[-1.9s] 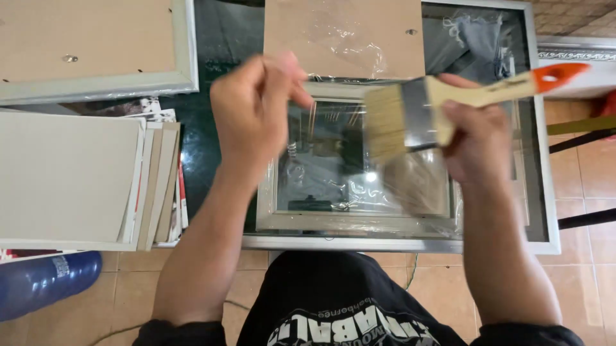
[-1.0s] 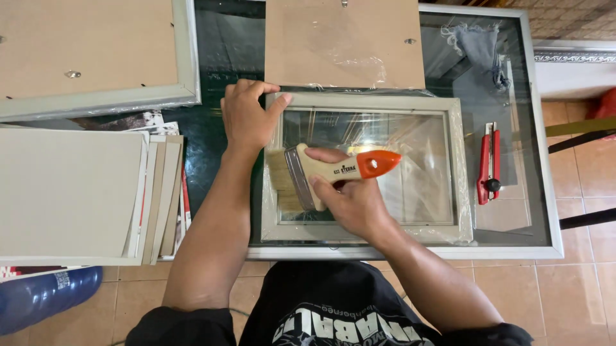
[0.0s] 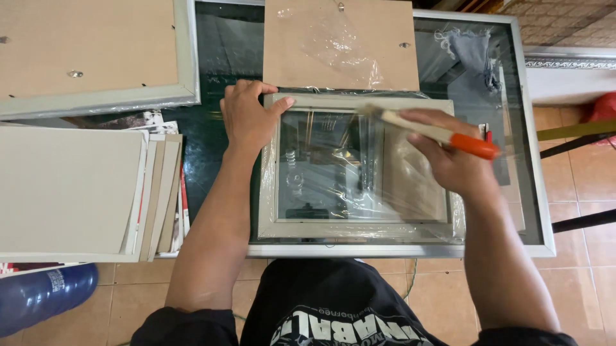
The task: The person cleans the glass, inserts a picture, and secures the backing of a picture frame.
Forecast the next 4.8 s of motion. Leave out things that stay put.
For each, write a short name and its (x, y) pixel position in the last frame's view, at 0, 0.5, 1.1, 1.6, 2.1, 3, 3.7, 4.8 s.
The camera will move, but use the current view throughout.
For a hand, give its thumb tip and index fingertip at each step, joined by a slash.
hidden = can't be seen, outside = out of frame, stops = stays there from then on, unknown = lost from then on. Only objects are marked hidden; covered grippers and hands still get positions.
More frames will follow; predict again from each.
wide paintbrush with orange handle tip: (414, 126) (361, 126) (315, 190) (308, 165) (361, 137) (379, 139) (291, 153) (340, 145)
left hand: (290, 105)/(274, 96) (292, 104)/(275, 95) (270, 89)/(272, 93) (299, 132)/(313, 114) (362, 141)/(358, 124) (389, 147)/(390, 136) (304, 153)/(299, 143) (304, 83)/(306, 74)
right hand: (409, 135)/(405, 116) (360, 137)/(352, 115) (325, 198)/(286, 200) (329, 145)/(350, 121) (451, 94)/(433, 89) (439, 101)/(435, 87) (437, 103)/(433, 91) (340, 170)/(341, 151)

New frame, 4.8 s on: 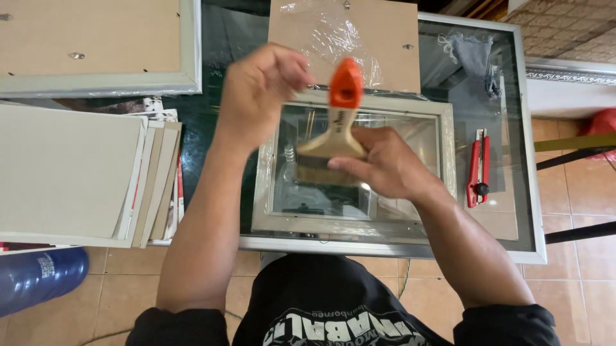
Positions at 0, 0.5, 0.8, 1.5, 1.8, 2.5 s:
wide paintbrush with orange handle tip: (335, 139) (310, 209) (353, 121) (555, 132) (525, 156) (514, 157)
left hand: (302, 75)/(305, 67) (280, 87)/(281, 84) (281, 86)/(280, 87) (286, 88)/(281, 88) (286, 88)/(281, 87) (321, 88)/(310, 55)
right hand: (334, 165)/(337, 147) (312, 221)/(298, 196) (348, 129)/(340, 92) (559, 122)/(560, 107) (514, 141)/(531, 161) (382, 101)/(389, 97)

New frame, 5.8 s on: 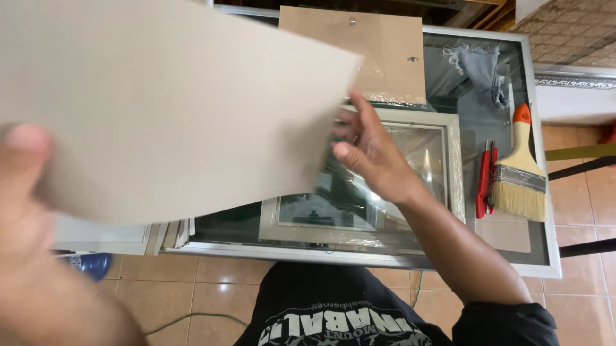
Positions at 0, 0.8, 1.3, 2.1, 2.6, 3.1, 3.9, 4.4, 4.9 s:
brown backing board with metal hangers: (352, 54) (352, 54) (352, 54) (352, 54) (352, 54) (352, 54) (352, 54) (346, 61) (355, 98)
tulip picture sheet with grey back: (168, 111) (376, 172) (362, 177) (359, 172) stops
clear plastic wrap: (371, 75) (371, 75) (371, 75) (356, 78) (358, 110) (376, 149) (355, 172) (346, 171) (346, 171)
left hand: (70, 129)/(51, 120) (299, 186)/(277, 141) (307, 201)/(294, 158) (331, 78)/(310, 30) (330, 133)/(335, 86) (351, 182)/(360, 129) (366, 263)/(370, 209) (364, 253)/(372, 224) (360, 247)/(368, 220)
right hand: (342, 147)/(351, 91) (450, 189)/(483, 153) (412, 203)/(430, 172) (388, 91)/(389, 63) (367, 110)/(359, 103) (401, 193)/(399, 186) (394, 115)/(397, 79) (366, 61)/(381, 12) unknown

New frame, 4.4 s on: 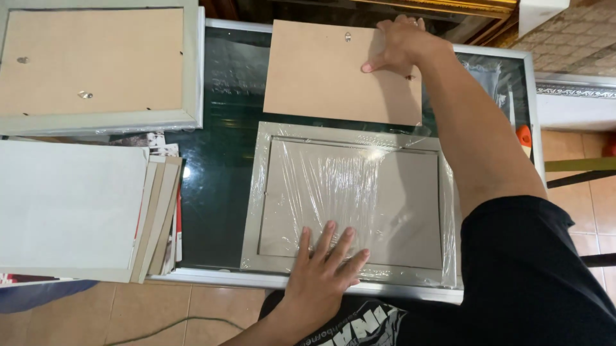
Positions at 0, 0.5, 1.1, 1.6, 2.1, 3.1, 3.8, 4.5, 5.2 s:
brown backing board with metal hangers: (345, 73) (353, 113) (367, 179) (363, 200) (349, 234) (350, 217) (350, 212) stops
left hand: (357, 281)/(367, 251) (353, 276)/(362, 248) (353, 269)/(364, 245) (354, 268)/(359, 242) (355, 270)/(358, 248) (296, 192)/(287, 168) (304, 129)/(300, 127) (270, 186)/(261, 183) (292, 250)/(288, 248)

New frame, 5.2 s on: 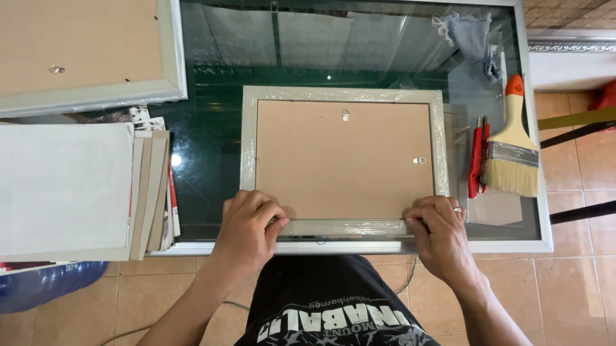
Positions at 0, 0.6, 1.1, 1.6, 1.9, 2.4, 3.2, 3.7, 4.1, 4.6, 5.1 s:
white picture frame with glass: (345, 160) (345, 160) (345, 160) (345, 160) (345, 160) (345, 160) (345, 160) (345, 160) (345, 160) (345, 160) (330, 130)
brown backing board with metal hangers: (345, 160) (345, 160) (345, 160) (345, 160) (345, 160) (345, 160) (345, 160) (345, 160) (345, 160) (345, 160) (330, 130)
left hand: (286, 220)/(282, 217) (252, 150)/(240, 152) (255, 131)/(253, 131) (287, 98)/(286, 101) (285, 99)/(285, 100) (283, 204)/(282, 198) (247, 144)/(235, 142) (260, 104)/(258, 103) (288, 96)/(290, 96) (290, 94)/(290, 96) (260, 145)/(229, 128)
right hand: (409, 221)/(408, 216) (429, 154)/(439, 154) (413, 134)/(422, 117) (389, 105)/(395, 103) (395, 102)/(399, 99) (391, 209)/(392, 203) (421, 142)/(432, 148) (412, 111)/(415, 103) (386, 100)/(390, 99) (395, 98)/(396, 99) (420, 149)/(447, 125)

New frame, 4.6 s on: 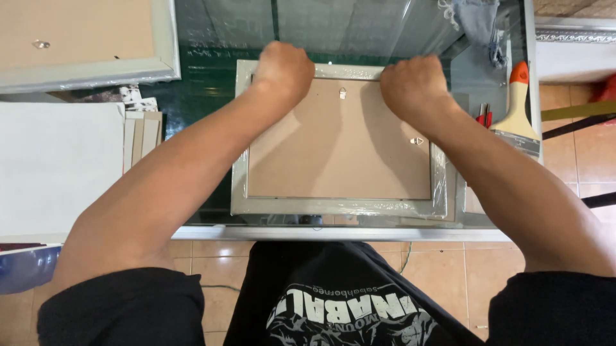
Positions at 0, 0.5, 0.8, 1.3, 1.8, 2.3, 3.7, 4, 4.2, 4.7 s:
white picture frame with glass: (340, 137) (341, 123) (363, 35) (358, 112) (351, 127) (353, 65) hidden (431, 280) (410, 232) (433, 147)
brown backing board with metal hangers: (340, 137) (341, 123) hidden hidden hidden (353, 65) hidden hidden hidden hidden
tulip picture sheet with grey back: hidden hidden hidden (356, 115) (353, 134) hidden hidden (431, 281) (410, 233) (433, 148)
left hand: (290, 79)/(290, 82) (259, 134)/(225, 115) (212, 52)/(154, 14) (197, 74)/(177, 95) (187, 87)/(154, 89) (234, 82)/(206, 52) (332, 103)/(308, 51) (333, 104)/(311, 54) stops
right hand: (401, 87)/(403, 88) (426, 142)/(455, 117) (479, 66)/(535, 43) (513, 99)/(536, 116) (516, 114)/(546, 109) (502, 125)/(516, 83) unknown

